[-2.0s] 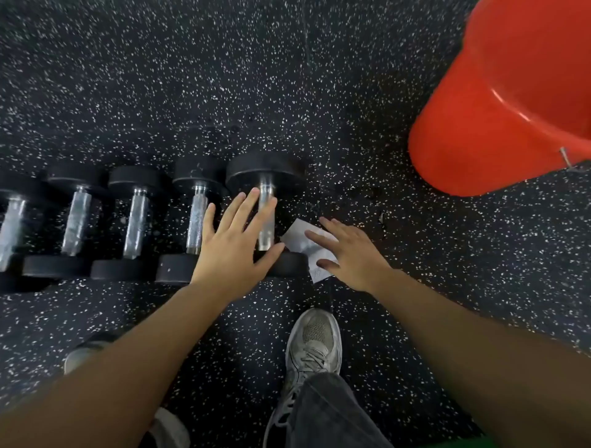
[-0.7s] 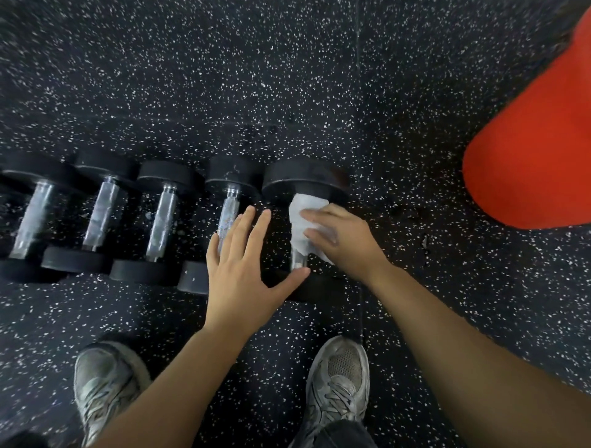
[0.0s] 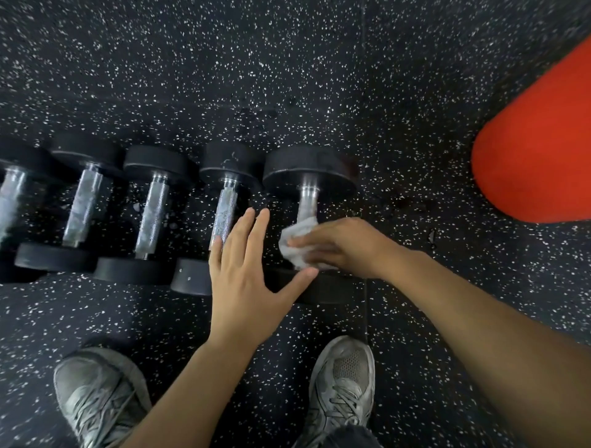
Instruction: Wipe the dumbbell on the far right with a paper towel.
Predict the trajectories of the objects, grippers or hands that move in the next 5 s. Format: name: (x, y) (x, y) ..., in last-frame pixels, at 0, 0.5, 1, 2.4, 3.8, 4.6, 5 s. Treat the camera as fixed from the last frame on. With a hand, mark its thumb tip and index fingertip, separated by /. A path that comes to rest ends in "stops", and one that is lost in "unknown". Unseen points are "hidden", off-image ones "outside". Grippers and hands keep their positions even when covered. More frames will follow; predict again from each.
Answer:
white paper towel: (297, 242) (298, 242) (304, 242) (330, 213) (313, 205) (315, 257) (327, 254)
large black dumbbell: (307, 226) (307, 225) (314, 225) (333, 231) (308, 229) (327, 226) (343, 228)
left hand: (309, 264)/(262, 209) (296, 268)/(250, 216) (316, 271)/(267, 218) (337, 279)/(283, 217) (304, 269)/(258, 212) (357, 277)/(302, 212) (336, 283)/(287, 228)
right hand: (306, 256)/(289, 240) (309, 268)/(291, 253) (312, 261)/(295, 249) (329, 227)/(321, 212) (322, 203)/(311, 191) (323, 259)/(307, 251) (338, 252)/(323, 247)

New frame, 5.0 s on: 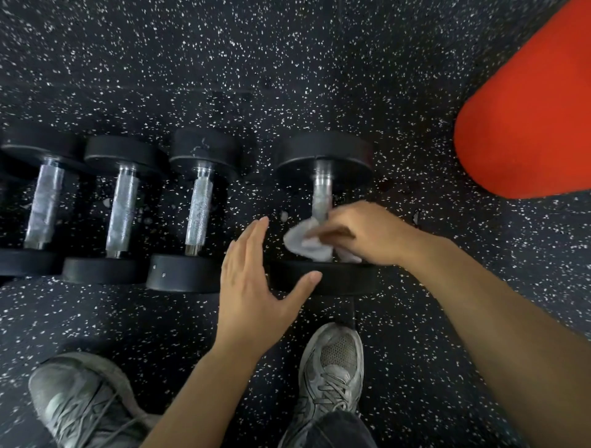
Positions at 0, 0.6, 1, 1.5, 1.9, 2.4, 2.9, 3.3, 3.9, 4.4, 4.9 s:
white paper towel: (308, 241) (331, 249) (349, 254) (373, 252) (388, 255) (404, 230) (421, 214) (421, 210) (430, 250) (426, 234) (329, 224)
large black dumbbell: (322, 213) (346, 215) (360, 215) (379, 216) (389, 217) (403, 219) (417, 221) (422, 221) (428, 220) (436, 220) (435, 221)
left hand: (316, 271)/(264, 217) (347, 280)/(298, 223) (369, 275)/(324, 219) (404, 280)/(347, 216) (404, 280)/(351, 222) (418, 278)/(364, 215) (459, 284)/(406, 215) (460, 283)/(403, 215) (460, 283)/(407, 214) (469, 278)/(413, 209) (330, 249)/(286, 187)
right hand: (319, 238)/(304, 234) (343, 246)/(329, 244) (367, 251)/(347, 251) (385, 241)/(363, 242) (401, 241)/(372, 244) (421, 222)/(394, 215) (423, 210)/(419, 192) (420, 204)/(421, 191) (434, 241)/(424, 234) (437, 233)/(427, 221) (338, 214)/(326, 197)

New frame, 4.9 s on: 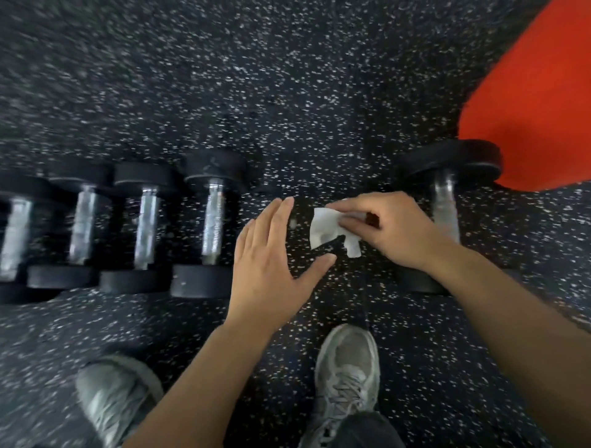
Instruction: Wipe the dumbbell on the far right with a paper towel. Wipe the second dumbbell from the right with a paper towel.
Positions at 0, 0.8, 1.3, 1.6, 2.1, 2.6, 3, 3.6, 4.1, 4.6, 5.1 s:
white paper towel: (331, 229) (260, 244) (265, 240) (257, 219) (254, 227) (259, 239) (266, 220) (285, 212) (295, 202) (315, 232) (306, 221)
black dumbbell with thick heads: (213, 224) (214, 223) (235, 224) (247, 226) (255, 223) (263, 223) (274, 226) (292, 227) (299, 227) (304, 227) (309, 228)
left hand: (331, 253)/(288, 197) (201, 273)/(162, 237) (252, 276)/(208, 231) (241, 277)/(201, 240) (259, 277)/(214, 239) (243, 277)/(210, 243) (271, 280)/(227, 239) (287, 283)/(239, 239) (297, 282)/(249, 241) (308, 283)/(265, 241) (323, 284)/(271, 237)
right hand: (339, 219)/(327, 203) (267, 235)/(258, 219) (273, 230)/(267, 217) (272, 213)/(261, 199) (253, 243)/(241, 233) (269, 253)/(248, 245) (266, 208)/(257, 202) (288, 218)/(278, 208) (299, 216)/(285, 202) (316, 229)/(312, 212) (310, 219)/(304, 202)

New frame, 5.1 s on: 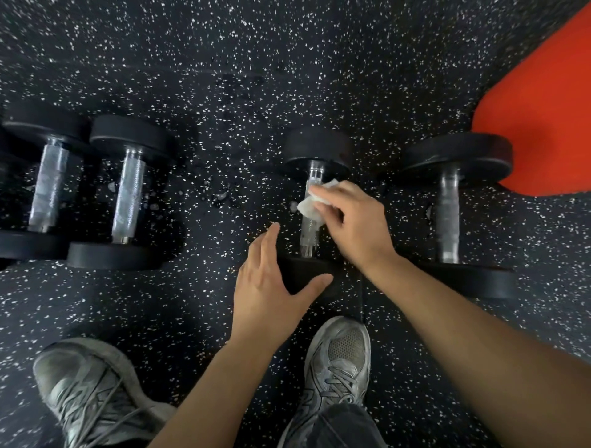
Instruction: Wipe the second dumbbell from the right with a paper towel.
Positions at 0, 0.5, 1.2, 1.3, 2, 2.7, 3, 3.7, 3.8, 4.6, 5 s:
white paper towel: (313, 204) (324, 210) (333, 208) (337, 212) (299, 192) (248, 208) (241, 184) (208, 216) (208, 205) (248, 206) (263, 199)
black dumbbell with thick heads: (312, 212) (321, 212) (337, 214) (338, 214) (294, 209) (251, 201) (236, 200) (215, 196) (214, 197) (249, 201) (265, 203)
left hand: (330, 275)/(274, 219) (329, 276)/(272, 226) (341, 281)/(289, 226) (341, 280)/(291, 225) (320, 271)/(268, 212) (233, 264)/(190, 221) (227, 265)/(178, 218) (159, 254)/(122, 218) (160, 253)/(122, 217) (256, 262)/(204, 212) (233, 260)/(200, 226)
right hand: (318, 202)/(312, 183) (318, 236)/(302, 226) (333, 209)/(320, 193) (327, 232)/(312, 222) (305, 193)/(293, 173) (253, 228)/(235, 213) (254, 181)/(236, 164) (219, 234)/(193, 221) (221, 214)/(200, 200) (254, 220)/(237, 206) (270, 210)/(253, 193)

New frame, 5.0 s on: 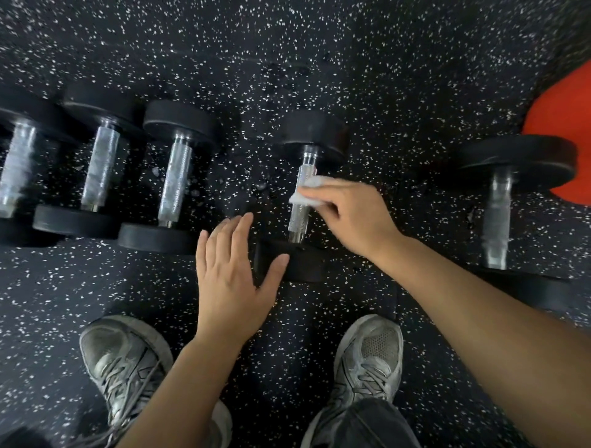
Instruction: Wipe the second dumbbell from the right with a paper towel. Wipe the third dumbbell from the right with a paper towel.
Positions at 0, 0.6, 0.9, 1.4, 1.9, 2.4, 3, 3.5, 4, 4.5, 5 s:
white paper towel: (308, 192) (332, 214) (351, 184) (382, 199) (401, 209) (371, 211) (244, 200) (218, 199) (246, 222) (249, 211) (240, 165)
black dumbbell with thick heads: (303, 196) (332, 202) (344, 206) (365, 210) (384, 215) (384, 210) stops
small black dumbbell: (175, 180) (175, 180) (175, 180) (175, 180) (175, 180) (175, 180) (172, 180) (181, 181) (207, 184) (218, 185) (239, 191)
left hand: (279, 251)/(246, 216) (331, 258)/(291, 213) (345, 265)/(297, 217) (375, 269)/(329, 221) (398, 273)/(350, 220) (365, 245)/(312, 189) (167, 218)/(118, 185) (152, 223)/(110, 196) (189, 230)/(150, 202) (211, 234)/(155, 204) (216, 243)/(182, 212)
right hand: (315, 203)/(299, 185) (339, 234)/(314, 221) (359, 191)/(341, 176) (386, 211)/(369, 192) (398, 223)/(377, 213) (376, 215)/(360, 194) (251, 201)/(233, 181) (224, 201)/(207, 182) (249, 225)/(236, 207) (250, 214)/(242, 197) (242, 164)/(239, 147)

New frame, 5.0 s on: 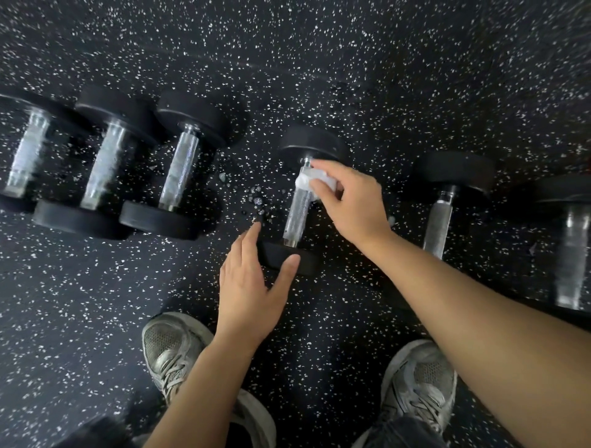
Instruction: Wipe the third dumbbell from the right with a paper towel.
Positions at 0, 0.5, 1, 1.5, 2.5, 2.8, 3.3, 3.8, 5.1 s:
white paper towel: (313, 180) (309, 179) (325, 181) (333, 183) (349, 206) (367, 188) (373, 196) (374, 203) (320, 212)
small black dumbbell: (299, 203) (304, 204) (312, 206) (325, 211) (354, 217) (362, 220) (365, 221) (372, 221) (327, 209)
left hand: (292, 255)/(255, 221) (312, 261)/(260, 220) (297, 254)/(258, 222) (315, 253)/(273, 219) (354, 267)/(294, 217) (377, 275)/(309, 216) (386, 276)/(320, 218) (401, 278)/(335, 220) (334, 262)/(275, 206)
right hand: (316, 180)/(313, 163) (316, 180)/(308, 169) (334, 185)/(328, 170) (336, 188)/(328, 178) (348, 222)/(335, 215) (369, 192)/(358, 184) (372, 207)/(363, 195) (369, 222)/(357, 214) (321, 227)/(309, 219)

